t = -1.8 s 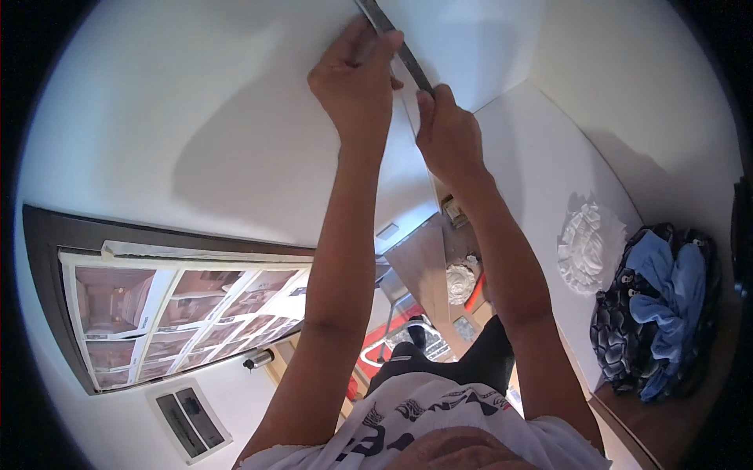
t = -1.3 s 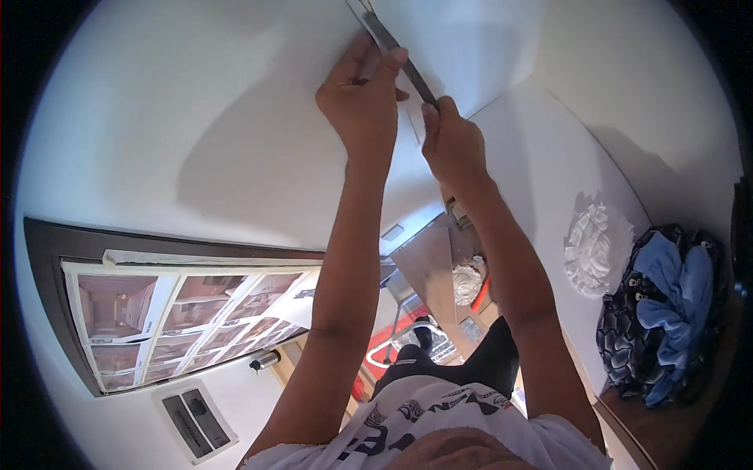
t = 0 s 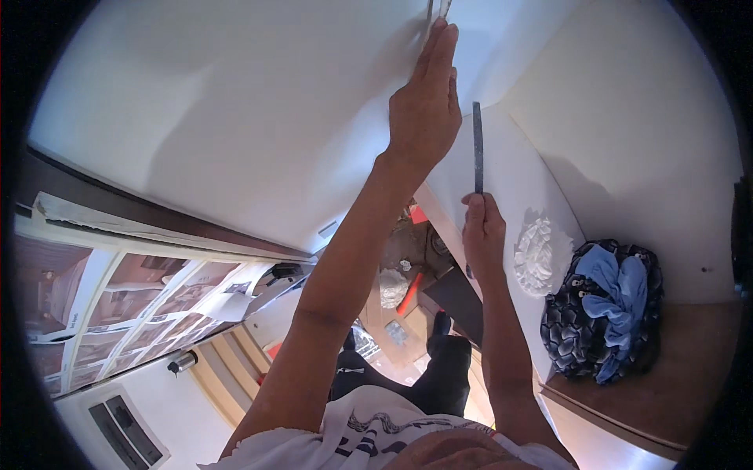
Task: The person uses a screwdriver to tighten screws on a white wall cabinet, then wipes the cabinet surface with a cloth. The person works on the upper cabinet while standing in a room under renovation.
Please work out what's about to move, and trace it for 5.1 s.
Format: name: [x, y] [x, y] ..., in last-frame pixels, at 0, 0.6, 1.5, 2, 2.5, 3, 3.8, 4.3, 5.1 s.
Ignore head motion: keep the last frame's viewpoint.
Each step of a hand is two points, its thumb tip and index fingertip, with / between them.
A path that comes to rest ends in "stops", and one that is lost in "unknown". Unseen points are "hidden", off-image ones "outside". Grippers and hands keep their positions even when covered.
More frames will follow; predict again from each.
metal file with red and black handle: [479, 182] [493, 201] [455, 114] [450, 109] [444, 115] [441, 123] [443, 127] [512, 226] [502, 248]
thin white edge strip: [433, 14] [433, 14] [423, 72] [418, 77] [417, 78] [416, 83] [417, 95] [435, 9] [353, 114]
left hand: [450, 71]/[449, 32] [402, 265]/[401, 260] [455, 69]/[419, 52] [442, 72]/[424, 61] [438, 77]/[416, 69] [435, 86]/[418, 76] [436, 89]/[420, 78] [441, 29]/[414, 8] [372, 114]/[366, 117]
right hand: [477, 200]/[467, 208] [488, 209]/[478, 219] [449, 127]/[450, 141] [438, 127]/[446, 134] [435, 130]/[442, 138] [432, 136]/[441, 143] [435, 139]/[441, 147] [509, 228]/[494, 239] [507, 240]/[490, 255]

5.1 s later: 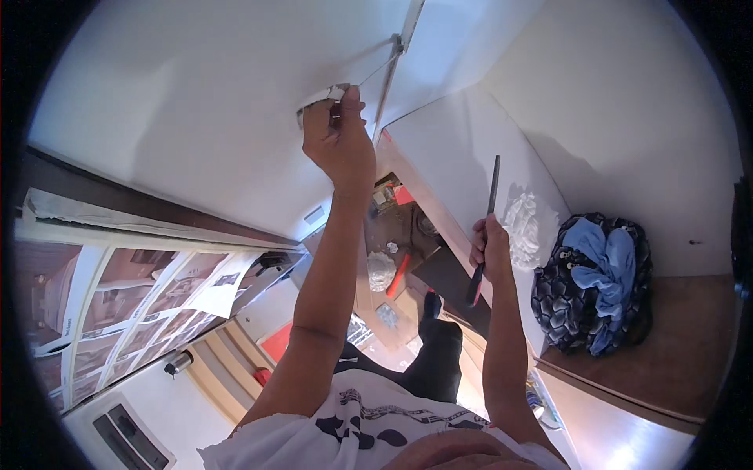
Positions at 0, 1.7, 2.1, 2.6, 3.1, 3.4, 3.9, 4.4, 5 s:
metal file with red and black handle: [488, 223] [455, 219] [395, 283] [374, 277] [380, 295] [445, 242] [425, 120] [421, 112] [417, 115]
left hand: [354, 93]/[349, 96] [337, 305]/[337, 298] [332, 302]/[331, 297] [349, 286]/[349, 287] [354, 294]/[356, 293] [383, 233]/[380, 225] [397, 73]/[377, 61] [411, 72]/[389, 63] [406, 70]/[389, 64]
right hand: [493, 215]/[477, 231] [449, 225]/[443, 227] [393, 286]/[386, 290] [368, 282]/[370, 285] [367, 310]/[374, 297] [444, 254]/[440, 251] [424, 131]/[423, 142] [416, 124]/[421, 133] [410, 126]/[420, 135]

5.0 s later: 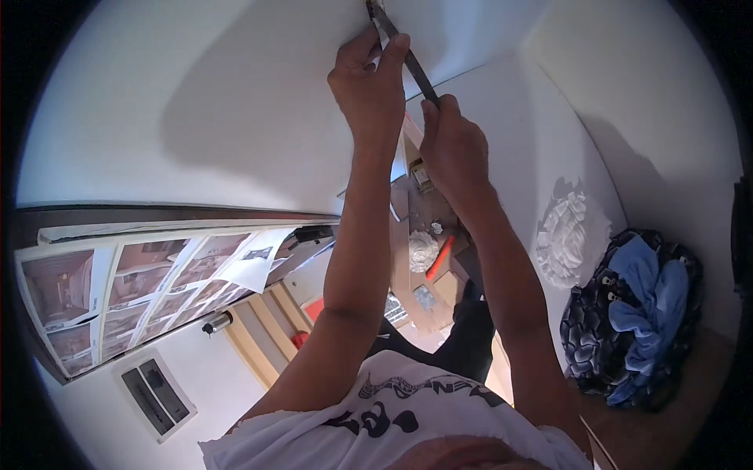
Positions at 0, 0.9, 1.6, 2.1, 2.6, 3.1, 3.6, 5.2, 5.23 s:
metal file with red and black handle: [427, 90] [437, 96] [511, 196] [487, 220] [452, 175] [426, 271] [386, 321] [429, 172] [430, 174]
left hand: [401, 36]/[384, 32] [405, 45]/[390, 41] [422, 54]/[390, 17] [392, 89]/[369, 65] [435, 145]/[446, 154] [415, 223]/[420, 226] [381, 288]/[387, 296] [416, 140]/[431, 151] [416, 140]/[431, 152]
right hand: [421, 104]/[436, 115] [432, 109]/[448, 120] [505, 200]/[490, 214] [486, 230]/[487, 235] [451, 182]/[460, 171] [425, 261]/[421, 266] [374, 327]/[383, 317] [430, 168]/[420, 178] [429, 168]/[421, 178]

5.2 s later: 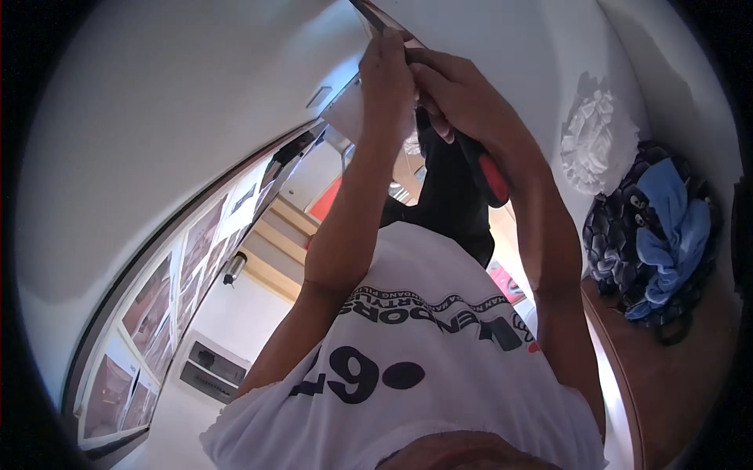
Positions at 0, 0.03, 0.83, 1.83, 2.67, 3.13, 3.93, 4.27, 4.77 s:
metal file with red and black handle: [418, 70] [420, 73] [439, 76] [436, 76] [447, 67] [455, 57] [439, 133] [405, 90] [542, 166]
left hand: [391, 33]/[413, 42] [391, 33]/[413, 43] [408, 34]/[419, 44] [402, 31]/[413, 50] [392, 16]/[405, 30] [403, 15]/[419, 33] [412, 106]/[421, 121] [309, 65]/[308, 47] [305, 70]/[292, 45]
right hand: [420, 69]/[407, 81] [420, 69]/[409, 80] [429, 68]/[426, 88] [426, 64]/[424, 72] [427, 61]/[433, 52] [445, 37]/[456, 69] [427, 134]/[435, 138] [425, 117]/[424, 91] [539, 132]/[530, 118]

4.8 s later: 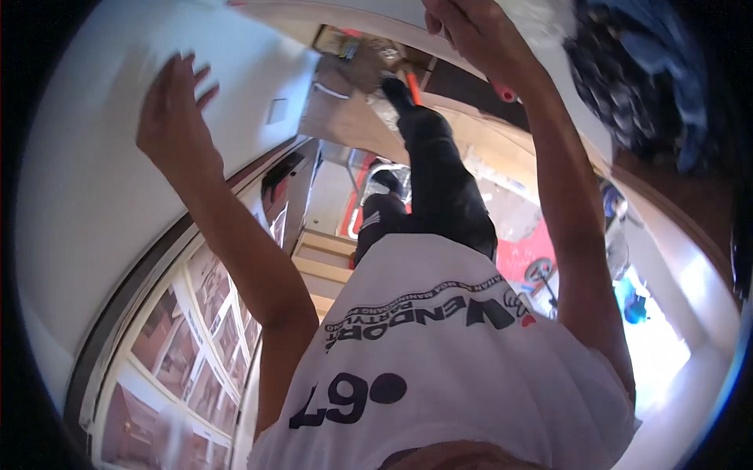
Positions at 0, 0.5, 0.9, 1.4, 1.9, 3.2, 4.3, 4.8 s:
metal file with red and black handle: [465, 29] [504, 100] [509, 76] hidden hidden outside outside outside
left hand: [187, 68]/[181, 61] [330, 178]/[324, 169] [352, 191]/[346, 188] [350, 194]/[346, 194] [369, 208]/[360, 200] outside outside outside
right hand: outside outside [498, 6]/[479, 4] unknown

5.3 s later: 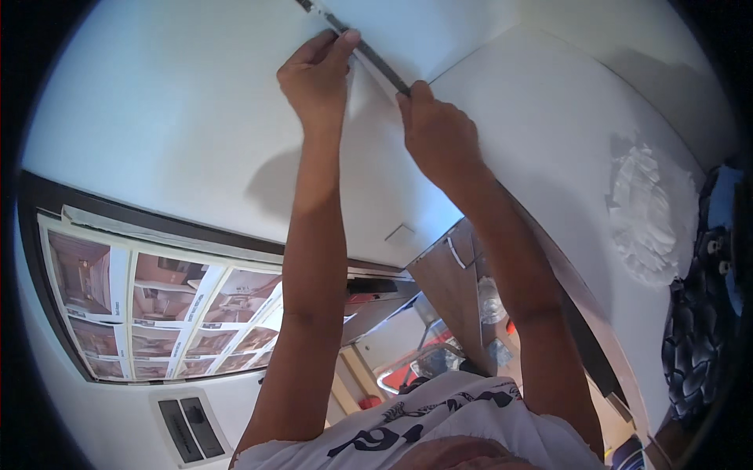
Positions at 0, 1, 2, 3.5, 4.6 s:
metal file with red and black handle: [398, 82] [405, 81] [417, 87] [418, 91] [421, 94]
left hand: [353, 37]/[338, 39] [361, 35]/[347, 35] [371, 46]/[356, 45] [376, 49]/[359, 43] [377, 56]/[368, 57]
right hand: [400, 103]/[419, 111] [409, 99]/[425, 105] [418, 105]/[436, 109] [424, 111]/[445, 116] [424, 113]/[446, 121]

